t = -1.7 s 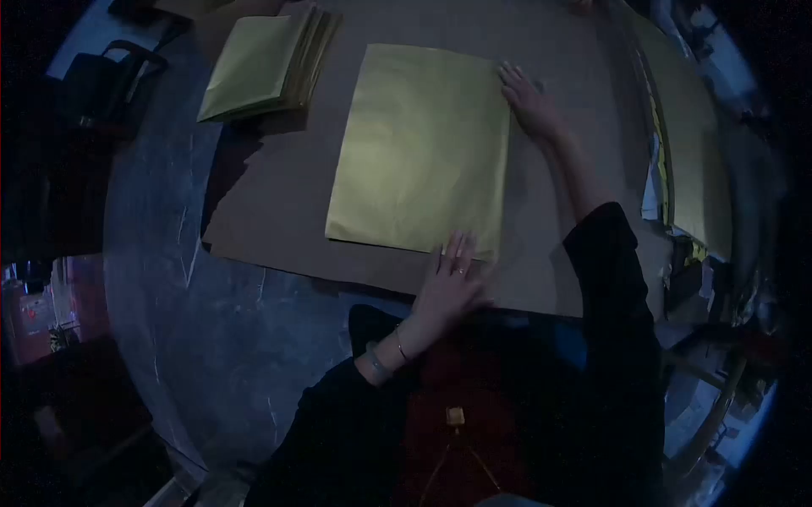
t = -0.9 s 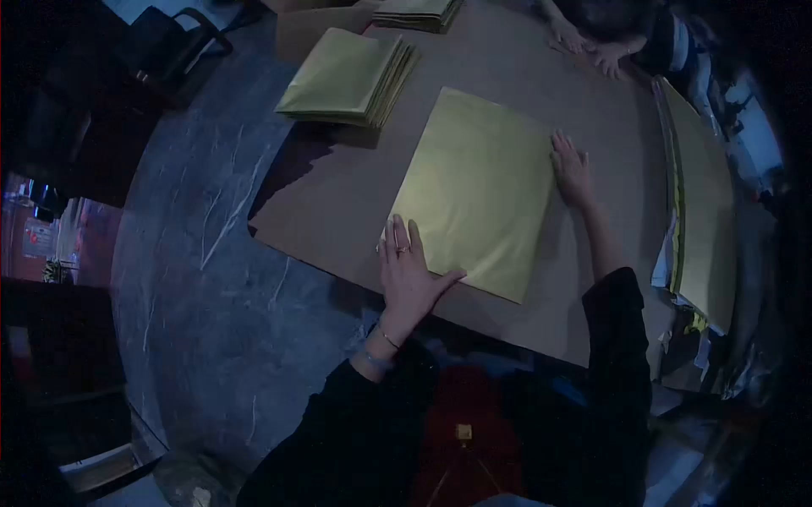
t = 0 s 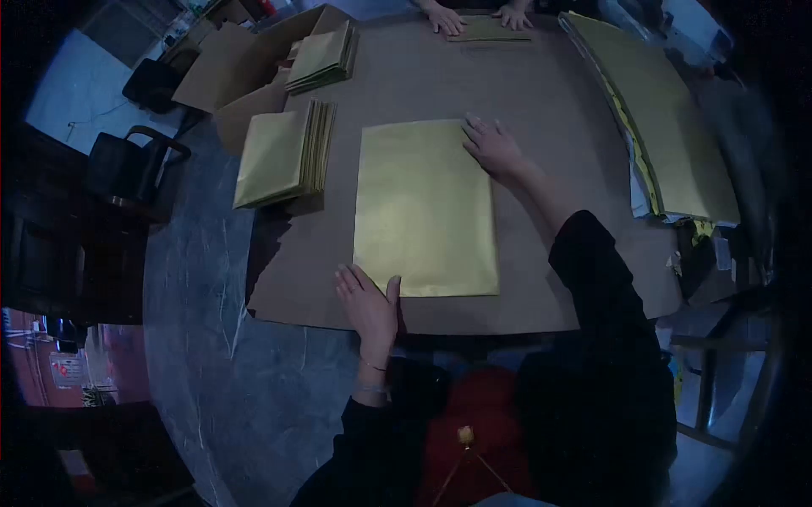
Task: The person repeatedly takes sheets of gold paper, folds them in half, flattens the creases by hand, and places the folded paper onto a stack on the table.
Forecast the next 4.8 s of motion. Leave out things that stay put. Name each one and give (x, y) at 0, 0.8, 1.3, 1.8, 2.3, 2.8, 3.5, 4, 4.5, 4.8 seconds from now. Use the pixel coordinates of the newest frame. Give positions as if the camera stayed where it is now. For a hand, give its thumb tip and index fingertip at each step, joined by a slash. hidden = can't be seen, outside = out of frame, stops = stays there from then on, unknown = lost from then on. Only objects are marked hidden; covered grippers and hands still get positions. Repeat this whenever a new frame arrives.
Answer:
small folded gold paper sheet: (425, 207) (420, 205) (449, 233) (494, 285) (491, 277) (488, 235) stops
left hand: (395, 279)/(347, 265) (370, 254)/(346, 252) (361, 166)/(365, 133) (425, 325)/(450, 297) (429, 312)/(446, 286) (431, 282)/(422, 294) (434, 281)/(419, 291) (433, 280)/(418, 291) (448, 286)/(460, 265) (473, 279)/(467, 250)
right hand: (466, 143)/(465, 122) (462, 165)/(456, 168) (550, 192)/(532, 191) (562, 309)/(545, 281) (558, 296)/(546, 277) (554, 249)/(567, 223) (554, 242)/(552, 232) stops

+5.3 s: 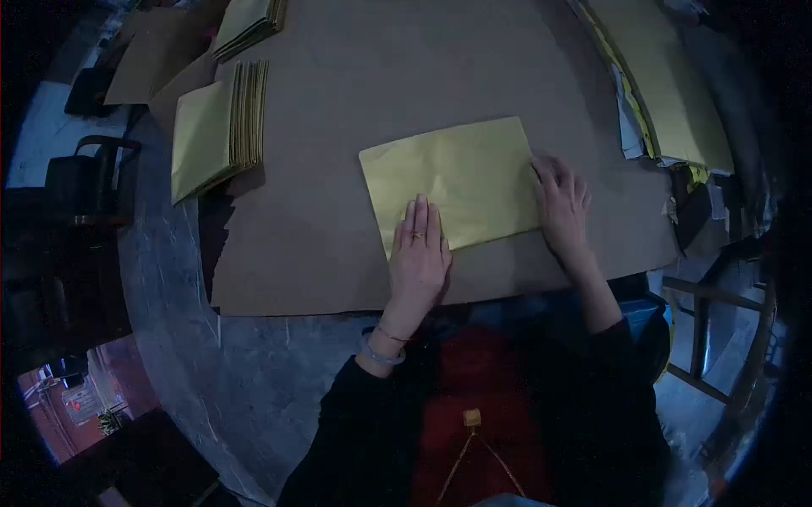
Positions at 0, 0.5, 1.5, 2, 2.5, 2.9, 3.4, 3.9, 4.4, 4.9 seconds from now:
left hand: (442, 241)/(430, 205) (457, 241)/(446, 205) (441, 240)/(402, 204) (440, 241)/(401, 205) (486, 189)/(473, 154) (408, 176)/(385, 146) (510, 417)/(520, 346) (410, 399)/(306, 421) (437, 383)/(330, 397) (541, 424)/(503, 447)
right hand: (541, 189)/(538, 166) (533, 189)/(534, 157) (539, 172)/(539, 143) (496, 151)/(500, 119) stops

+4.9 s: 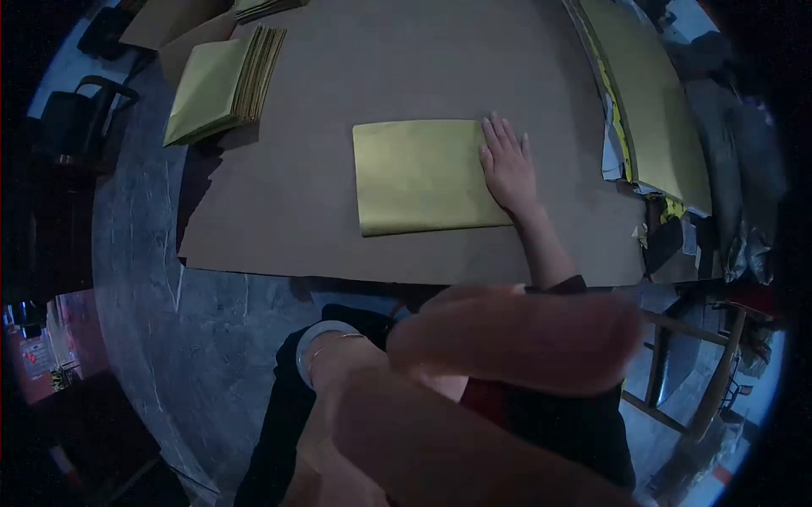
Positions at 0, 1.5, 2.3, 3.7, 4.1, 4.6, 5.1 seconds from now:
small folded gold paper sheet: (430, 175) (430, 174) (432, 169) (413, 190) (289, 69) (217, 86) (217, 84)
left hand: (515, 359)/(489, 331) (423, 252)/(417, 223) (414, 271)/(392, 227) (372, 241)/(373, 225) (227, 156)/(221, 132) (178, 123)/(180, 121) (178, 126)/(167, 119)
right hand: (483, 148)/(490, 120) (498, 142)/(506, 118) (474, 187)/(498, 153) (463, 200)/(452, 202) (464, 209)/(451, 208) (457, 216)/(446, 212) (452, 222)/(441, 220)

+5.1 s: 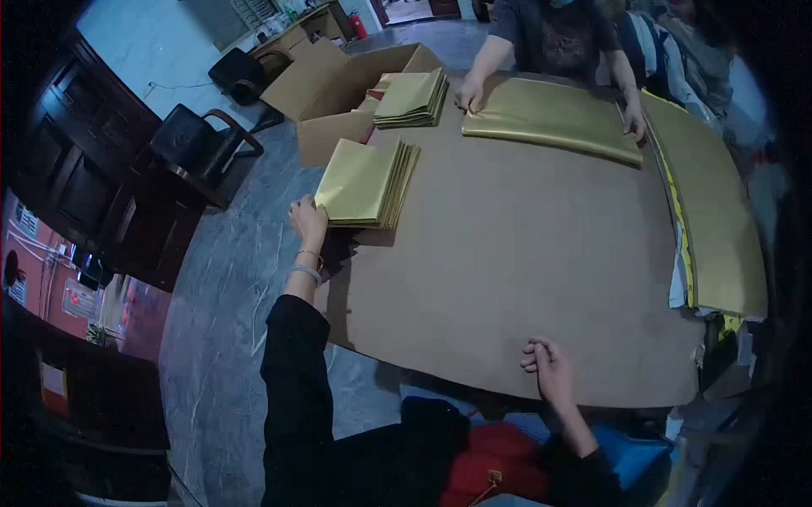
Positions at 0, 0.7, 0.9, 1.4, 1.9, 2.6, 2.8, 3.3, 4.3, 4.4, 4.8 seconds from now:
large gold paper sheet with pale back: (713, 203) (713, 203) (713, 203) (712, 223) (709, 231) (708, 232) (708, 232) (708, 230) (712, 223) (716, 220) (733, 193)
left hand: (320, 208)/(310, 198) (527, 238)/(548, 215) (646, 275)/(667, 262) (698, 289)/(708, 286) (706, 272)/(701, 273) (702, 278)/(701, 276) (705, 271)/(701, 270) (705, 275)/(701, 274) (707, 275)/(707, 273) (704, 262)/(698, 261) (726, 208)/(722, 208)
right hand: (538, 346)/(530, 342) (697, 326)/(705, 314) (705, 313)/(712, 297) (711, 304)/(711, 297) (714, 302)/(716, 294) (712, 302)/(712, 297) (712, 305)/(716, 295) (712, 303)/(712, 299) (719, 288)/(723, 283) (716, 298)/(725, 288) (703, 306)/(708, 287)

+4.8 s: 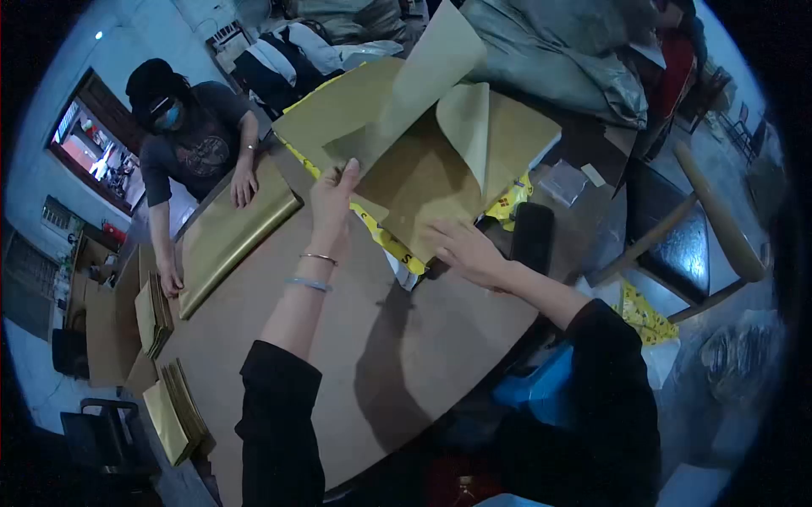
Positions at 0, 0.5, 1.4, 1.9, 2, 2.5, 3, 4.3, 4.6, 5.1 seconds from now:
large gold paper sheet with pale back: (412, 95) (305, 64) (195, 388) (282, 428) (284, 434) (261, 379) (282, 396) (296, 368) (272, 395) (285, 418)
left hand: (352, 163)/(354, 165) (121, 110)/(135, 106) unknown
right hand: (438, 253)/(426, 231) (460, 189)/(462, 166) (370, 322)/(285, 391) (388, 351)/(372, 383) (406, 352)/(391, 383) (352, 332)/(346, 269) (382, 307)/(381, 274) (394, 308)/(394, 307) (386, 319)/(386, 321) (410, 308)/(398, 307)

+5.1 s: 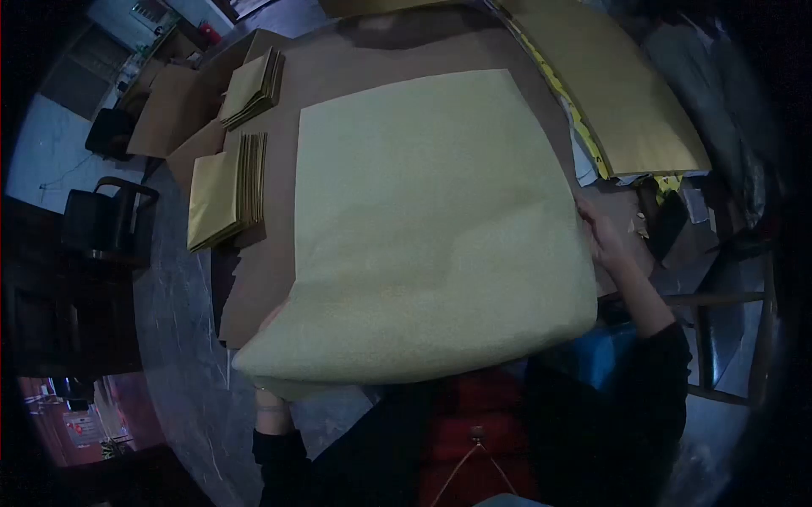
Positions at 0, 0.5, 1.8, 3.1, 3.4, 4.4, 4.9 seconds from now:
large gold paper sheet with pale back: (431, 228) (423, 238) (437, 251) (425, 208) (424, 204) stops
left hand: (269, 327)/(282, 310) (296, 336)/(305, 317) (292, 328)/(306, 317) (320, 305)/(315, 313) (318, 297)/(311, 312) stops
right hand: (581, 200)/(562, 194) (571, 301)/(558, 297) (580, 263)/(573, 261) (556, 174)/(564, 177) stops

